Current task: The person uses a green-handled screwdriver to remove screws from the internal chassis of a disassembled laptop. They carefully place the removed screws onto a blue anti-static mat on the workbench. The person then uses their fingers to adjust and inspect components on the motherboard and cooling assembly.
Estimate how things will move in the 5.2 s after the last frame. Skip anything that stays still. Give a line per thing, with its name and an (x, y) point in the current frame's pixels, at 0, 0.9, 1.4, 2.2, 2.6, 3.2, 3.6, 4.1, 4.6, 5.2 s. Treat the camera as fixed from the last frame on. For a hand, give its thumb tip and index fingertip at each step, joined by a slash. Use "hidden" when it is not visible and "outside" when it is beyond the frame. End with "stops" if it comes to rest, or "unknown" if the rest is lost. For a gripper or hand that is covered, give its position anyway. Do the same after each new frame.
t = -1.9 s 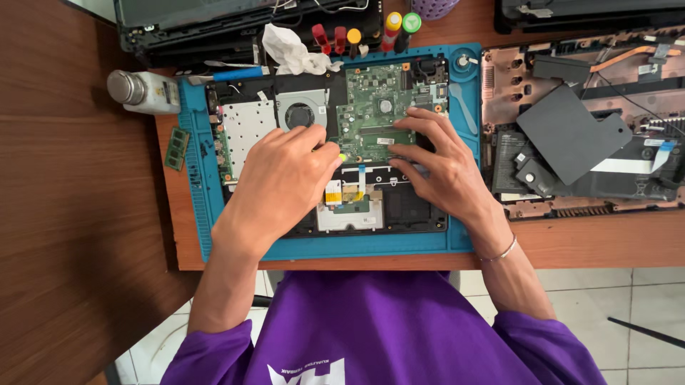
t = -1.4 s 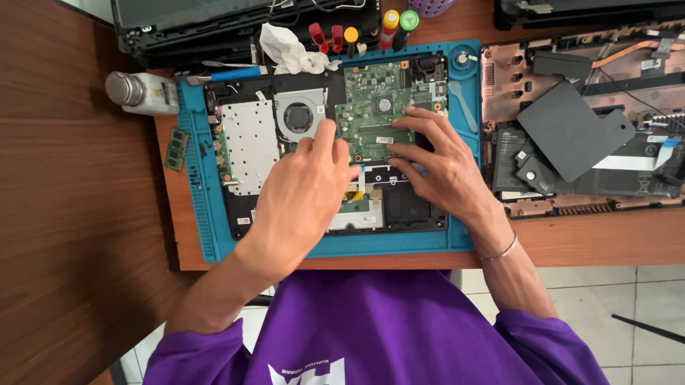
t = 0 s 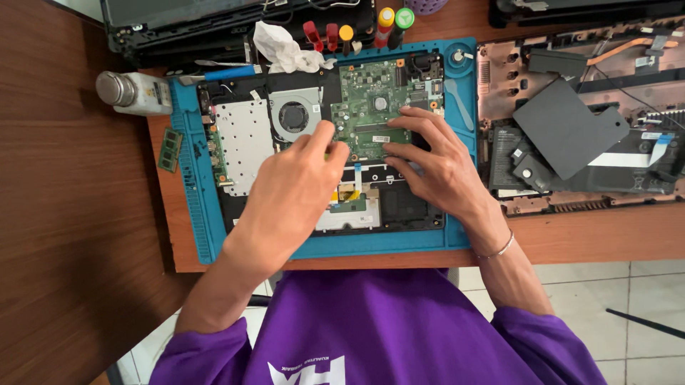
green-handled screwdriver: hidden (309, 160) (312, 162) (222, 206) (170, 225) (165, 221) (159, 216) (158, 212) stops
left hand: (319, 173)/(326, 162) (310, 169)/(297, 163) (311, 170)/(301, 166) (221, 213)/(214, 200) (169, 233)/(166, 224) (164, 230)/(158, 219) (159, 224)/(153, 214) (158, 220)/(152, 210) stops
right hand: (388, 163)/(386, 149) (387, 164)/(383, 151) (384, 163)/(380, 152) (330, 187)/(318, 170) (247, 212)/(226, 180) (211, 216)/(198, 182) (214, 211)/(205, 182) (225, 204)/(210, 185) (219, 197)/(200, 178) (214, 201)/(203, 180)

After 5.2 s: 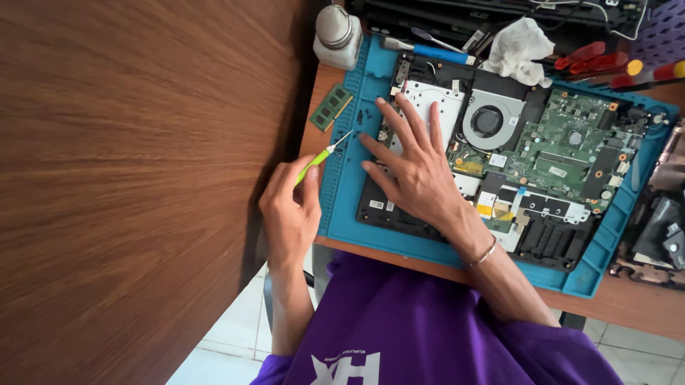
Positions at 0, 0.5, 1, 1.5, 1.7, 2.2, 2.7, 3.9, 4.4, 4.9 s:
green-handled screwdriver: (320, 157) (325, 143) (328, 157) (344, 175) (347, 175) (358, 181) (383, 188) (530, 142) hidden hidden
tiny black screw: hidden hidden (370, 132) (389, 156) (395, 156) (405, 168) (426, 182) hidden hidden hidden
left hand: (314, 167)/(314, 156) (318, 150)/(318, 138) (318, 163)/(319, 155) (329, 178)/(333, 171) (332, 176)/(337, 172) (345, 181)/(348, 176) (375, 189)/(372, 183) (519, 155)/(542, 138) (499, 151)/(513, 139) (496, 156)/(503, 148)
right hand: (366, 167)/(363, 140) (390, 173)/(385, 159) (387, 165)/(389, 138) (391, 158)/(394, 150) (396, 159)/(399, 151) (404, 170)/(409, 163) (425, 185)/(429, 178) (522, 188)/(535, 166) stops

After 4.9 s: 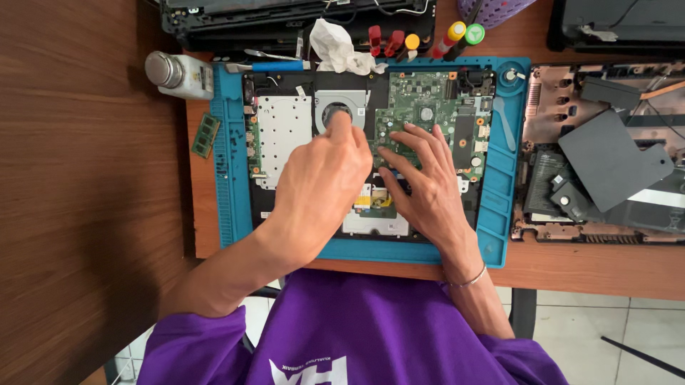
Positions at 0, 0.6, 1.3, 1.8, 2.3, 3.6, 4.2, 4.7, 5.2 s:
green-handled screwdriver: hidden hidden hidden hidden (326, 144) (189, 199) (176, 181) (176, 184) (200, 195)
tiny black screw: hidden hidden hidden hidden hidden hidden hidden (202, 152) (243, 167)
left hand: (337, 152)/(336, 144) (349, 148)/(350, 139) (335, 141)/(338, 133) (351, 148)/(321, 146) (319, 149)/(316, 145) (183, 212)/(182, 197) (170, 193)/(167, 181) (168, 195)/(165, 184) (182, 204)/(191, 195)
right hand: (383, 172)/(380, 151) (383, 172)/(379, 151) (383, 172)/(380, 152) (383, 171)/(380, 153) (387, 170)/(382, 155) (241, 197)/(233, 169) (243, 196)/(232, 172) (250, 180)/(238, 159) (255, 177)/(252, 162)

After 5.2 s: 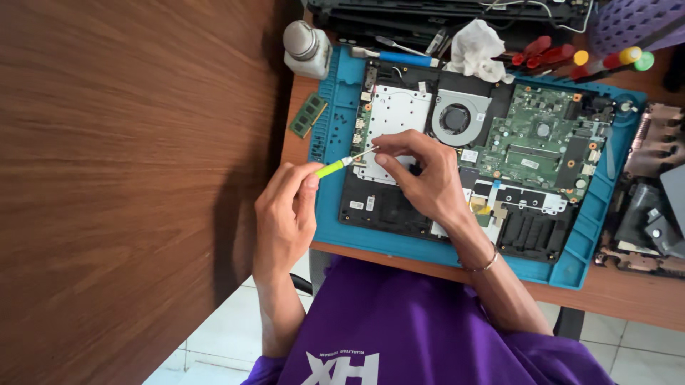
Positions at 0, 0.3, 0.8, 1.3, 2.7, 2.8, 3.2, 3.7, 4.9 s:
green-handled screwdriver: (332, 168) (341, 172) (366, 183) (409, 185) (462, 162) (466, 157) (494, 139) (502, 137) hidden
tiny black screw: (377, 148) (387, 155) (405, 182) (440, 187) (488, 161) hidden hidden hidden hidden
left hand: (314, 174)/(320, 167) (323, 177)/(329, 170) (352, 185)/(356, 174) (393, 185)/(399, 176) (451, 169)/(459, 155) (452, 163)/(456, 155) (486, 141)/(477, 141) (491, 139)/(485, 137) (488, 144)/(511, 126)
right hand: (378, 159)/(378, 143) (389, 157)/(392, 150) (411, 184)/(409, 176) (438, 189)/(444, 179) (480, 166)/(486, 155) (479, 168)/(487, 147) (492, 157)/(504, 125) stops

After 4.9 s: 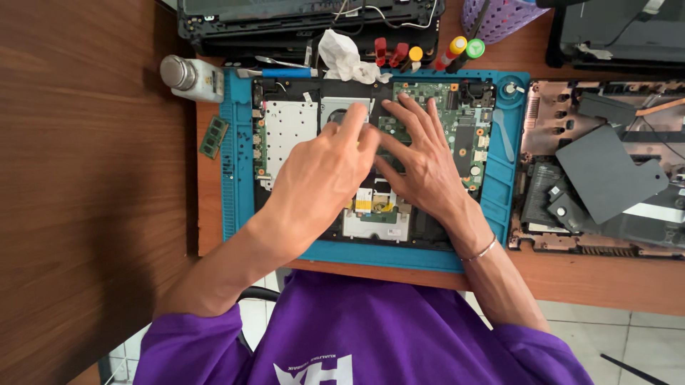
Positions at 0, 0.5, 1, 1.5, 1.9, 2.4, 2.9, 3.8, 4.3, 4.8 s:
left hand: (343, 153)/(352, 134) (367, 158)/(345, 146) (353, 142)/(340, 140) (344, 156)/(351, 144) (348, 157)/(356, 141) (349, 152)/(350, 139) (356, 148)/(338, 141) (340, 149)/(344, 133) (354, 153)/(356, 140) (341, 154)/(342, 143)

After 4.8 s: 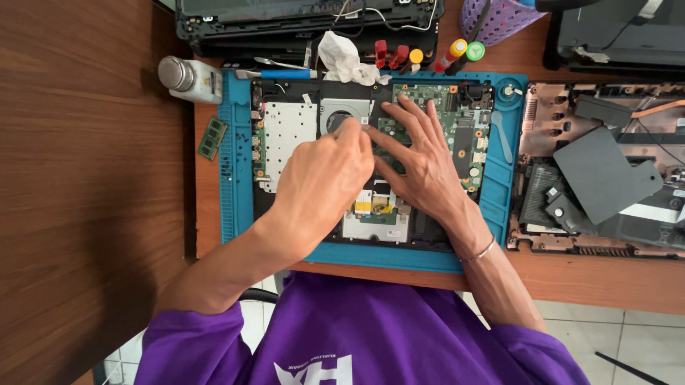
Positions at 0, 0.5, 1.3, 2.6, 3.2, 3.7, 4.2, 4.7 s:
left hand: (340, 156)/(342, 144) (375, 146)/(347, 131) (339, 147)/(336, 138) (334, 154)/(338, 141) (358, 148)/(348, 148) (351, 151)/(349, 141) (352, 152)/(349, 139) (347, 133)/(338, 131)

